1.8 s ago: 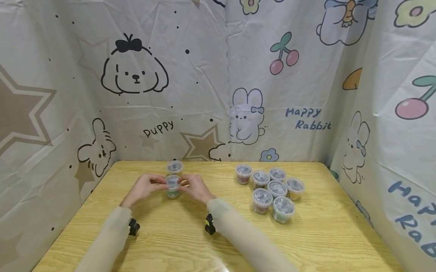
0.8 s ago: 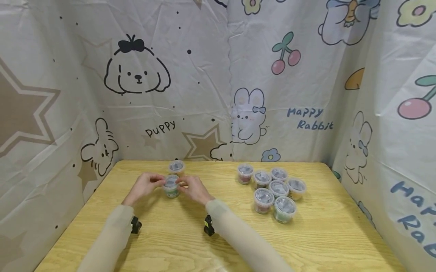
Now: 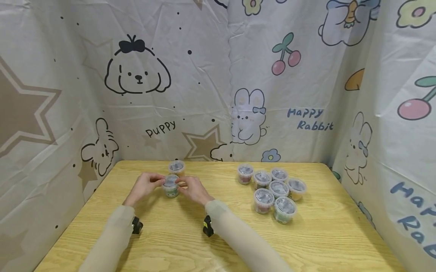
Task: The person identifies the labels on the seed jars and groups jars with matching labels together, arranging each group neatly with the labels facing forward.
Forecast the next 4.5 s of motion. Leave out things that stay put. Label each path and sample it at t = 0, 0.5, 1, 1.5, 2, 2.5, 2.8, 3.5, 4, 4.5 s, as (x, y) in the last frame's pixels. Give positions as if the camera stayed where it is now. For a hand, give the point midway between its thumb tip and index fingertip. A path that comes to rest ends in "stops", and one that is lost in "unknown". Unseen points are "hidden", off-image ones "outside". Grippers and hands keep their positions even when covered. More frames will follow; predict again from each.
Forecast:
clear seed jar with purple label: (264, 201) (264, 201) (264, 201) (264, 201) (264, 201) (264, 201) (264, 201) (263, 200) (259, 200) (248, 198)
left hand: (167, 178) (168, 177) (180, 172) (203, 178) (219, 184) (231, 188) (241, 191) (255, 196) (253, 200) (243, 200)
right hand: (177, 184) (178, 184) (193, 184) (211, 182) (227, 181) (244, 184) (256, 186) (263, 199) (261, 202) (250, 201)

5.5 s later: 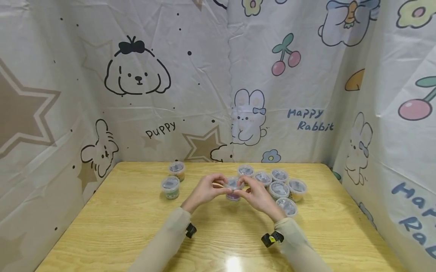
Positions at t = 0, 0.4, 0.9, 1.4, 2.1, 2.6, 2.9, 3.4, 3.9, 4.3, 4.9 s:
clear seed jar with purple label: (234, 190) (231, 190) (229, 187) (226, 188) (225, 188) (221, 188) (222, 187) (223, 185) (221, 185) (219, 187) (217, 188)
left hand: (229, 185) (226, 183) (223, 178) (221, 179) (220, 177) (217, 179) (217, 178) (218, 176) (217, 178) stops
right hand: (235, 188) (233, 186) (230, 179) (227, 179) (227, 178) (225, 178) (225, 178) (226, 176) (226, 177) stops

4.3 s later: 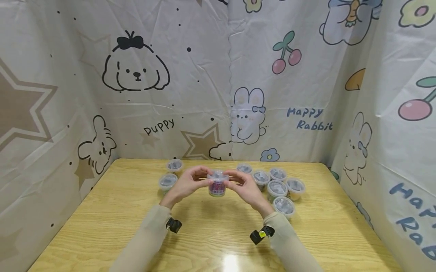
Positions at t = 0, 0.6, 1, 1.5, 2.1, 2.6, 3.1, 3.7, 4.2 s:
clear seed jar with purple label: (217, 185) (215, 186) (212, 187) (201, 193) (185, 197) (175, 202) (166, 203) (162, 204) (161, 204)
left hand: (213, 177) (212, 177) (207, 181) (197, 185) (180, 190) (169, 197) (160, 198) (157, 198) (156, 198)
right hand: (223, 176) (221, 177) (216, 179) (206, 186) (190, 191) (179, 198) (171, 200) (168, 200) (167, 200)

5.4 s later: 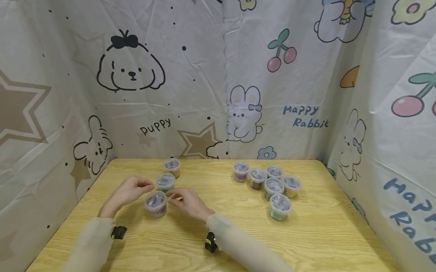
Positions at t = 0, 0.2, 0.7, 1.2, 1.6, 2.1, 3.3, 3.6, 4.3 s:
left hand: (157, 185) (161, 182) (183, 180) (205, 181) (220, 183) (228, 184) (261, 198) (266, 199) (269, 202)
right hand: (169, 196) (178, 195) (194, 191) (211, 188) (225, 185) (237, 185) (277, 193) (283, 197) (279, 206)

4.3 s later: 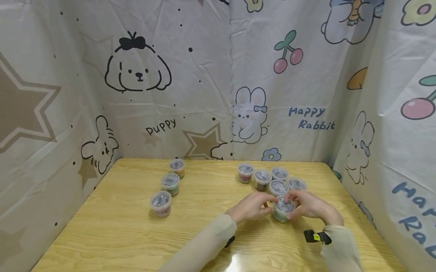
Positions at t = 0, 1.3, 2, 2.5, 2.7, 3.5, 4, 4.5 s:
clear seed jar with teal label: (284, 209) (252, 200) (237, 188) (233, 186) (233, 186) (229, 186) stops
left hand: (274, 204) (247, 198) (231, 189) (228, 182) (228, 180) (224, 176) stops
right hand: (285, 209) (254, 199) (238, 190) (236, 184) (235, 183) (232, 177) (230, 175) (229, 176)

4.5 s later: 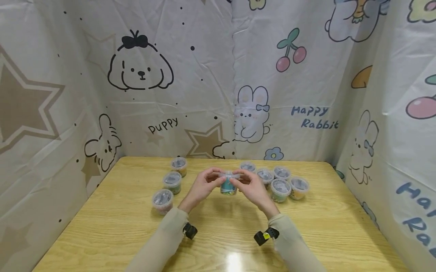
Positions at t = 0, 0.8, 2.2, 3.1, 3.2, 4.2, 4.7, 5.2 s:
clear seed jar with teal label: (229, 184) (229, 183) (227, 182) (225, 182) (225, 182) (221, 181) (216, 180) (208, 181)
left hand: (225, 174) (226, 173) (224, 173) (223, 173) (224, 173) (218, 174) (213, 174) (203, 179)
right hand: (231, 175) (230, 173) (228, 173) (226, 173) (226, 173) (224, 173) (219, 174) (210, 179)

